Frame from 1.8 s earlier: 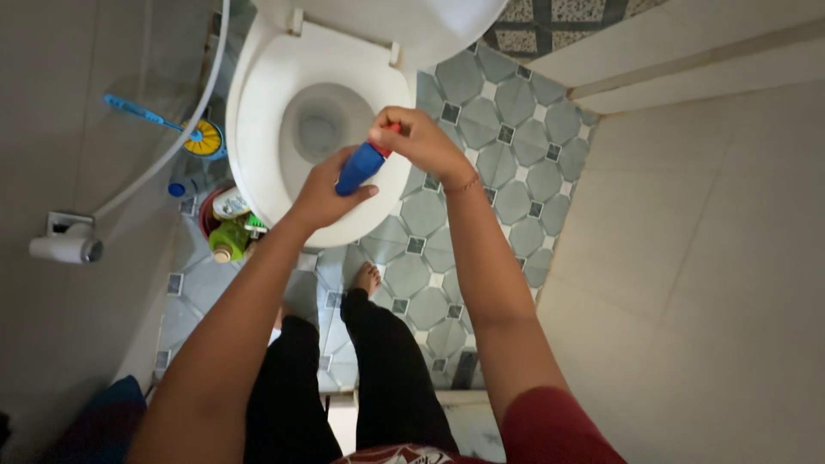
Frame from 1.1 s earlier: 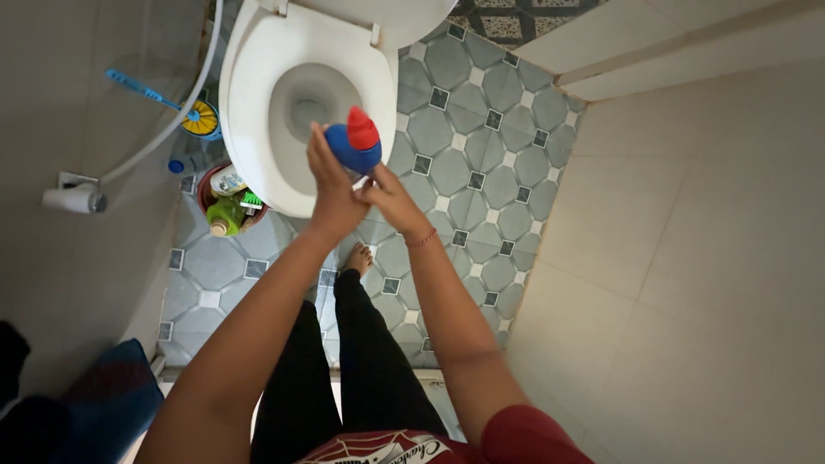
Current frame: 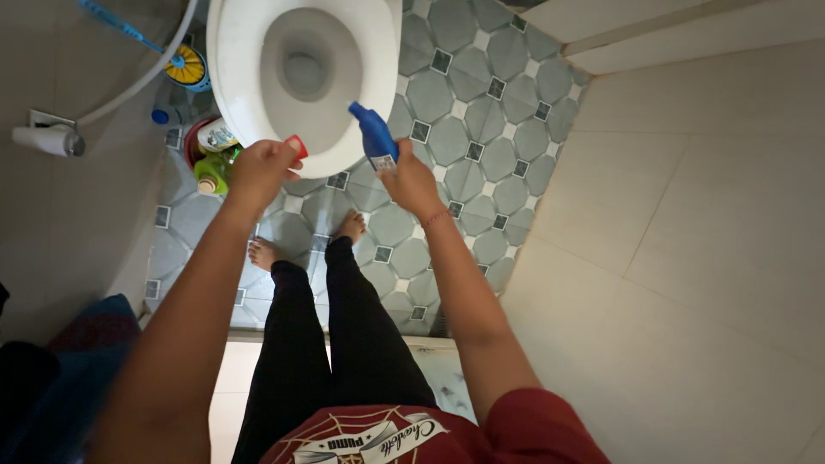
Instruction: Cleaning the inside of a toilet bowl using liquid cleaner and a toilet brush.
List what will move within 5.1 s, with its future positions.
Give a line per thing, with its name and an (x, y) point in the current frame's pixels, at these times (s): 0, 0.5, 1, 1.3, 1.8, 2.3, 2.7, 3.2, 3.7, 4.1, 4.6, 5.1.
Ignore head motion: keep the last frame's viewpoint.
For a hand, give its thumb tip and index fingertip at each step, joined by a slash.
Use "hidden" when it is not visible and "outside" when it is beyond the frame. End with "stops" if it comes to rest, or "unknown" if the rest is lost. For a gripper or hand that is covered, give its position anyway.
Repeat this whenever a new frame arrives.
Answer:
blue toilet cleaner bottle: (378, 139) (375, 88) (341, 118) (357, 68) (348, 113) (330, 151) (338, 136) (300, 91) (302, 111) (291, 128) (270, 166) (224, 196)
red bottle cap: (295, 147) (280, 155) (269, 167) (277, 170) (263, 146) (281, 106) (297, 104) (258, 57) (268, 63) (254, 91) (241, 141) (206, 191)
left hand: (297, 144)/(296, 153) (293, 155)/(280, 149) (284, 167)/(278, 164) (291, 171)/(283, 165) (279, 146)/(260, 136) (298, 111)/(286, 96) (306, 108)/(301, 88) (252, 41)/(246, 30) (267, 52)/(269, 47) (253, 76)/(254, 74) (246, 124)/(244, 125) (209, 180)/(208, 174)
right hand: (379, 173)/(395, 145) (376, 104)/(392, 85) (348, 123)/(360, 119) (367, 85)/(375, 69) (347, 125)/(362, 99) (330, 175)/(332, 132) (342, 155)/(343, 122) (308, 117)/(313, 79) (305, 129)/(317, 95) (302, 144)/(306, 110) (274, 182)/(277, 150) (221, 207)/(226, 180)

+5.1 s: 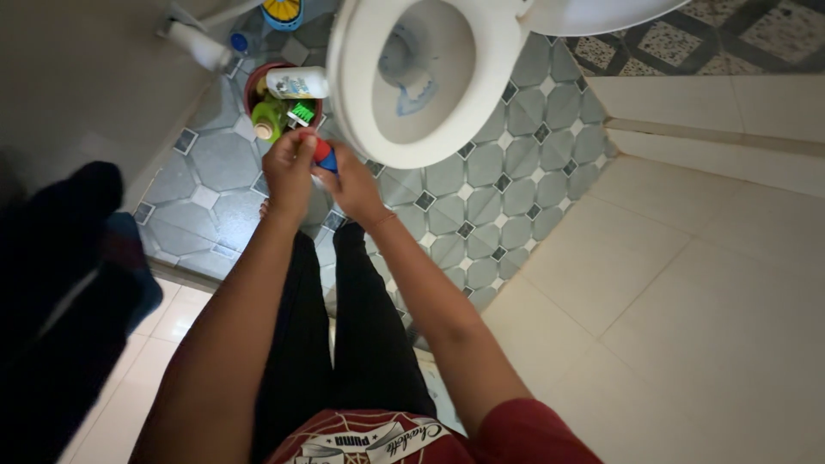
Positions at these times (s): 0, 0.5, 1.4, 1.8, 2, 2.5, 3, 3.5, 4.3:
blue toilet cleaner bottle: (329, 160) (297, 133) (281, 102) (279, 105) (273, 99) stops
red bottle cap: (320, 150) (285, 116) (284, 108) (277, 113) (286, 122) stops
blue and yellow toilet brush: (281, 8) (281, 8) (281, 8) (281, 8) (281, 8) (281, 8) (283, 7) (298, 6) (395, 105)
left hand: (312, 136)/(311, 129) (279, 108)/(284, 106) (270, 127)/(259, 127) (268, 120)/(258, 119) (278, 114)/(270, 114) (266, 103)/(265, 104) (295, 90)/(278, 76) (301, 58)/(275, 36) (414, 187)/(407, 179)
right hand: (313, 167)/(323, 141) (283, 146)/(302, 117) (284, 118)/(290, 99) (285, 121)/(281, 102) (293, 128)/(290, 103) outside (295, 20)/outside (313, 49)/(316, 35) (411, 213)/(414, 183)

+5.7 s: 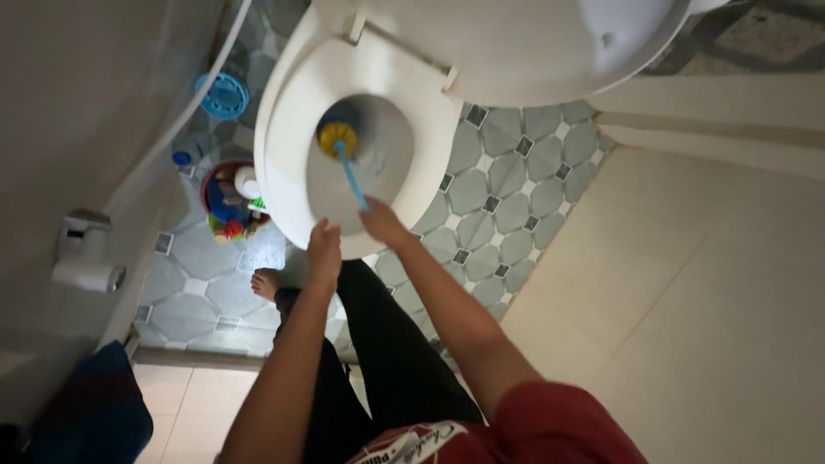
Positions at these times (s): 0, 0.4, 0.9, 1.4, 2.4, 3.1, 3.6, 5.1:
blue and yellow toilet brush: (348, 168) (344, 137) (358, 163) (353, 148) (352, 144) (336, 153) stops
white bidet sprayer with hose: (89, 272) (89, 272) (89, 272) (89, 272) (89, 272) (107, 259) (371, 198) (310, 186)
left hand: (335, 224)/(323, 219) (352, 214)/(340, 210) (362, 220)/(352, 213) (343, 197)/(340, 176) (296, 234)/(280, 206) (270, 235)/(233, 237) (205, 273)/(201, 262) (280, 179)/(288, 169)
right hand: (357, 209)/(360, 194) (341, 154)/(338, 156) (378, 216)/(376, 195) (361, 172)/(365, 166) (368, 186)/(369, 173) (131, 260)/(122, 210) (383, 199)/(381, 187) (290, 211)/(296, 187)

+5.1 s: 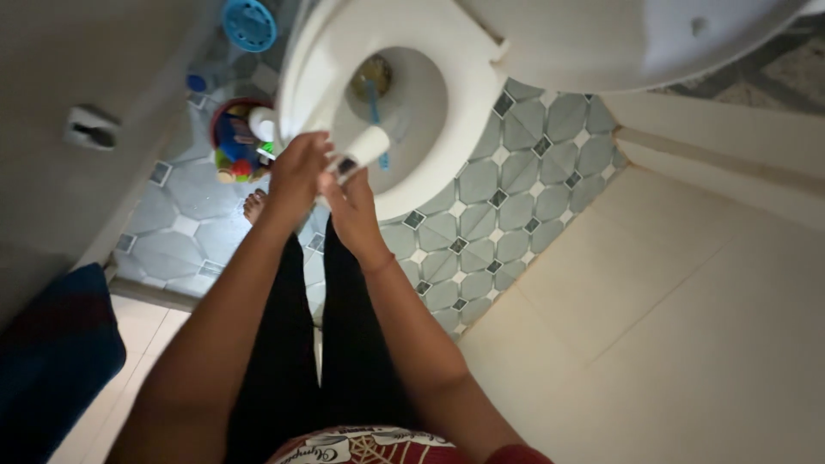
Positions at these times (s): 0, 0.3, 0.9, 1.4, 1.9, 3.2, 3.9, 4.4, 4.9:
blue and yellow toilet brush: (375, 111) (375, 111) (375, 111) (380, 112) (409, 124) (419, 150) (339, 169) (356, 127) (379, 110)
white bidet sprayer with hose: (357, 152) (156, 173) (87, 168) (105, 178) stops
left hand: (318, 139)/(326, 130) (233, 188)/(231, 165) (211, 178)/(176, 157) (295, 168)/(268, 147) (348, 183)/(332, 165) (370, 210)/(356, 196) (338, 207)/(325, 200) (334, 183)/(322, 178) (345, 178)/(329, 169)
right hand: (324, 174)/(331, 151) (147, 184)/(170, 151) (135, 177)/(109, 130) (381, 154)/(395, 126) (421, 163)/(415, 164) (427, 201)/(427, 178) (353, 237)/(355, 206) (362, 183)/(363, 160) (376, 131)/(368, 129)

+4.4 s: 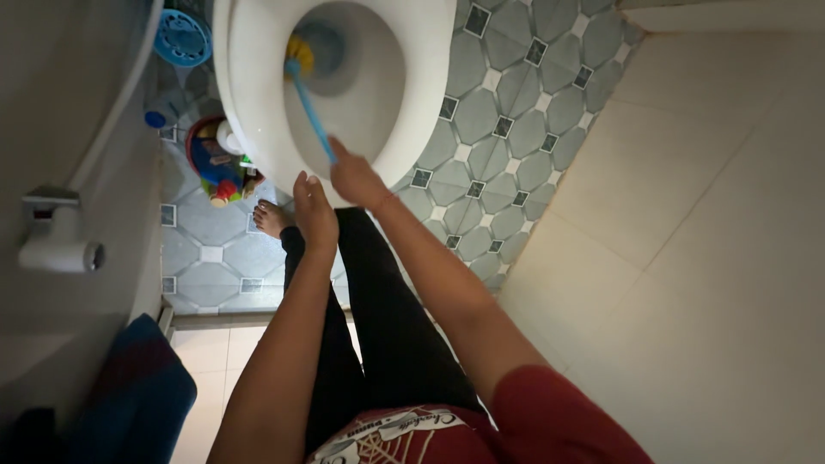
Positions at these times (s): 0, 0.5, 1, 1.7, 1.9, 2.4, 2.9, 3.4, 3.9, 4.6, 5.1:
blue and yellow toilet brush: (309, 107) (336, 76) (343, 67) (327, 73) (337, 67) (337, 69) (337, 74) (344, 72) (342, 71) (347, 66) (345, 60)
left hand: (310, 175)/(299, 171) (320, 165)/(304, 160) (319, 163)/(301, 156) (322, 148)/(304, 140) (327, 146)/(311, 136) (330, 149)/(315, 141) (318, 154)/(303, 147) (315, 159)/(301, 149) (320, 160)/(305, 149) (326, 149)/(313, 142) (321, 147)/(309, 141)
right hand: (337, 164)/(331, 139) (340, 102)/(332, 102) (354, 88)/(345, 91) (340, 123)/(353, 95) (359, 99)/(359, 93) (376, 120)/(362, 84) (350, 117)/(368, 90) (366, 97)/(371, 117) (363, 91)/(358, 100) (376, 106)/(372, 91) (370, 94)/(369, 85)

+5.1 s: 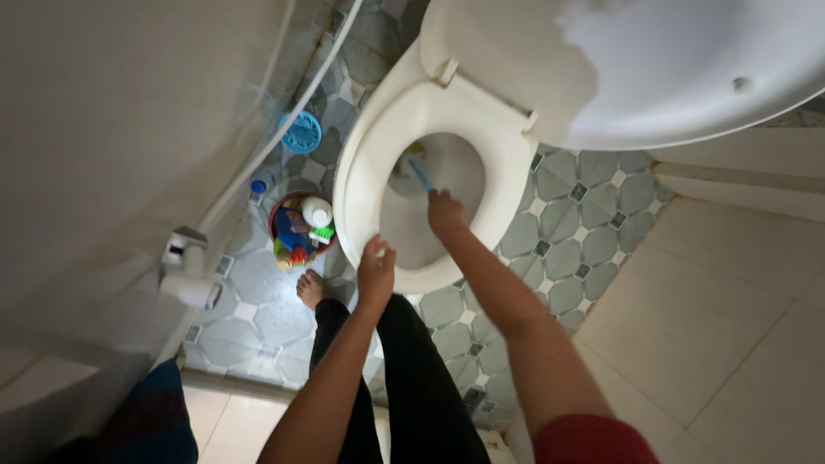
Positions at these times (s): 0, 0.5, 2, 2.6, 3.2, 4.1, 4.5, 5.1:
blue and yellow toilet brush: (421, 175) (418, 181) (409, 185) (376, 222) (433, 209) (403, 253) (392, 265) (387, 216)
left hand: (390, 244)/(377, 235) (387, 246)/(374, 236) (380, 259)/(365, 240) (356, 286)/(351, 276) (364, 295)/(354, 278) outside unknown
right hand: (434, 205)/(434, 198) (429, 223)/(431, 217) (415, 215)/(422, 223) (388, 285)/(390, 255) (458, 256)/(453, 234) (429, 304)/(424, 276) (425, 318)/(417, 292) (404, 274)/(402, 249)

